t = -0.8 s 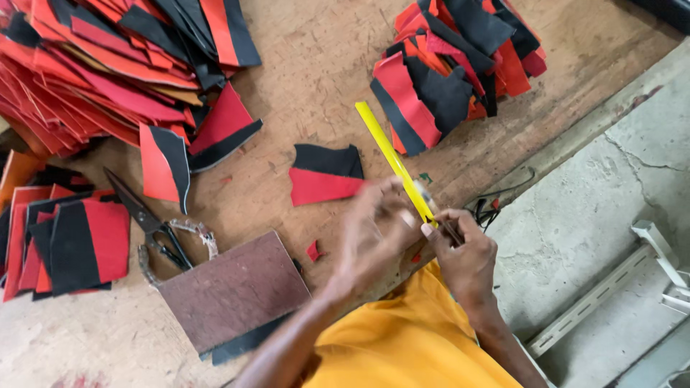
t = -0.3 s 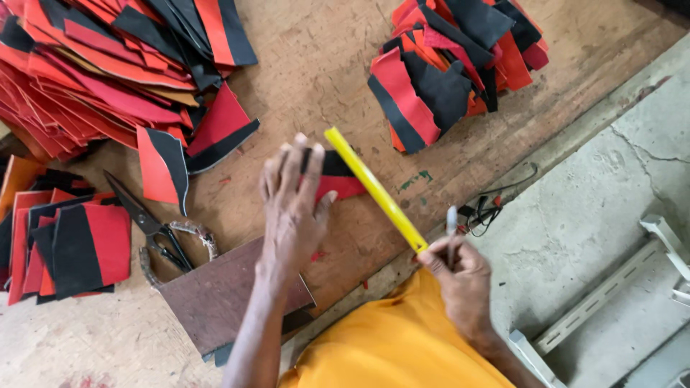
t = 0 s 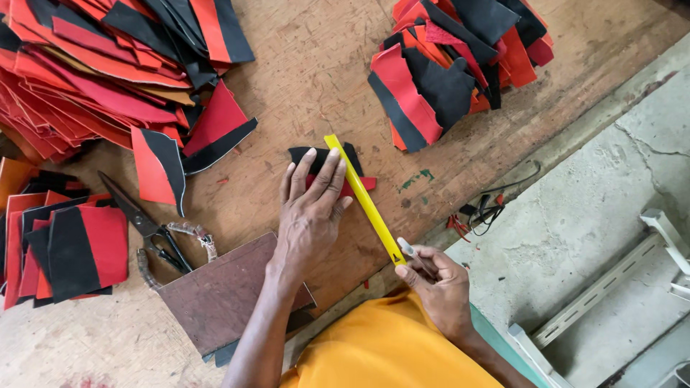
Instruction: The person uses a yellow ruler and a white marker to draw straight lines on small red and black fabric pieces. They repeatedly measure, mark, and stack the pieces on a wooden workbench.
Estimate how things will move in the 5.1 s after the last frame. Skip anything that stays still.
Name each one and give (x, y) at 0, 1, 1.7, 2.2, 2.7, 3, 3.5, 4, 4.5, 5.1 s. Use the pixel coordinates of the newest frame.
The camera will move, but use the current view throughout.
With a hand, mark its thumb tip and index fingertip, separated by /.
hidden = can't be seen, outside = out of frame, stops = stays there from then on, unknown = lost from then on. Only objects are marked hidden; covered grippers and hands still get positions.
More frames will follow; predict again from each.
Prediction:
yellow ruler: (364, 200) (366, 195) (366, 195) (359, 192) (353, 190) (352, 190) (351, 192) (351, 191) (352, 195) (363, 199)
white marker pen: (417, 260) (410, 260) (430, 248) (429, 169) (399, 162) (400, 163) (387, 124) (389, 120) (417, 153) (376, 251)
small red and black fabric piece: (329, 172) (330, 167) (330, 168) (319, 166) (311, 164) (309, 164) (307, 166) (306, 165) (307, 170) (312, 187)
left hand: (348, 199)/(342, 162) (349, 194)/(348, 159) (354, 191)/(347, 158) (359, 192)/(340, 154) (354, 192)/(337, 153) (354, 193)/(335, 153) (352, 192)/(334, 154) (350, 193)/(332, 157) (351, 197)/(333, 158) (263, 178)/(248, 157)
right hand: (400, 269)/(405, 248) (395, 269)/(401, 253) (422, 254)/(410, 256) (385, 178)/(390, 174) (361, 169)/(367, 165) (361, 169)/(367, 166) (349, 132)/(352, 129) (348, 134)/(353, 136) (378, 174)/(381, 171) (380, 268)/(399, 252)

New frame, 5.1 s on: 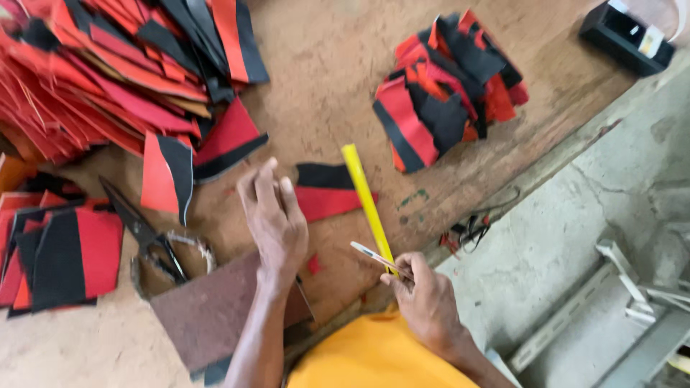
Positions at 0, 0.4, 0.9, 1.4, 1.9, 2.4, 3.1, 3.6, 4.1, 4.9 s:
yellow ruler: (370, 210) (399, 110) (409, 116) (409, 115) (408, 113) (413, 115) (386, 176) (383, 223) stops
white marker pen: (381, 260) (426, 176) (440, 189) (442, 186) (441, 182) (447, 174) (431, 215) (424, 266) (419, 265) (416, 270)
small red and black fabric piece: (330, 191) (330, 191) (330, 191) (340, 183) (336, 192) (343, 193) (355, 193) (361, 191) (356, 193) (353, 196)
left hand: (284, 182)/(272, 161) (277, 171)/(274, 157) (274, 174)/(273, 158) (331, 186)/(313, 163) (279, 181)/(276, 186) (310, 210)/(335, 155) (357, 232)/(333, 165) (363, 219)/(360, 178) (361, 223)/(367, 184) (360, 225)/(366, 181)
right hand: (385, 276)/(403, 261) (412, 191)/(421, 192) (417, 190)/(422, 192) (418, 189)/(423, 190) (418, 189)/(423, 191) (425, 188)/(425, 189) (419, 235)/(417, 240) (411, 280)/(409, 283) (405, 279)/(403, 282) (401, 279)/(399, 283)

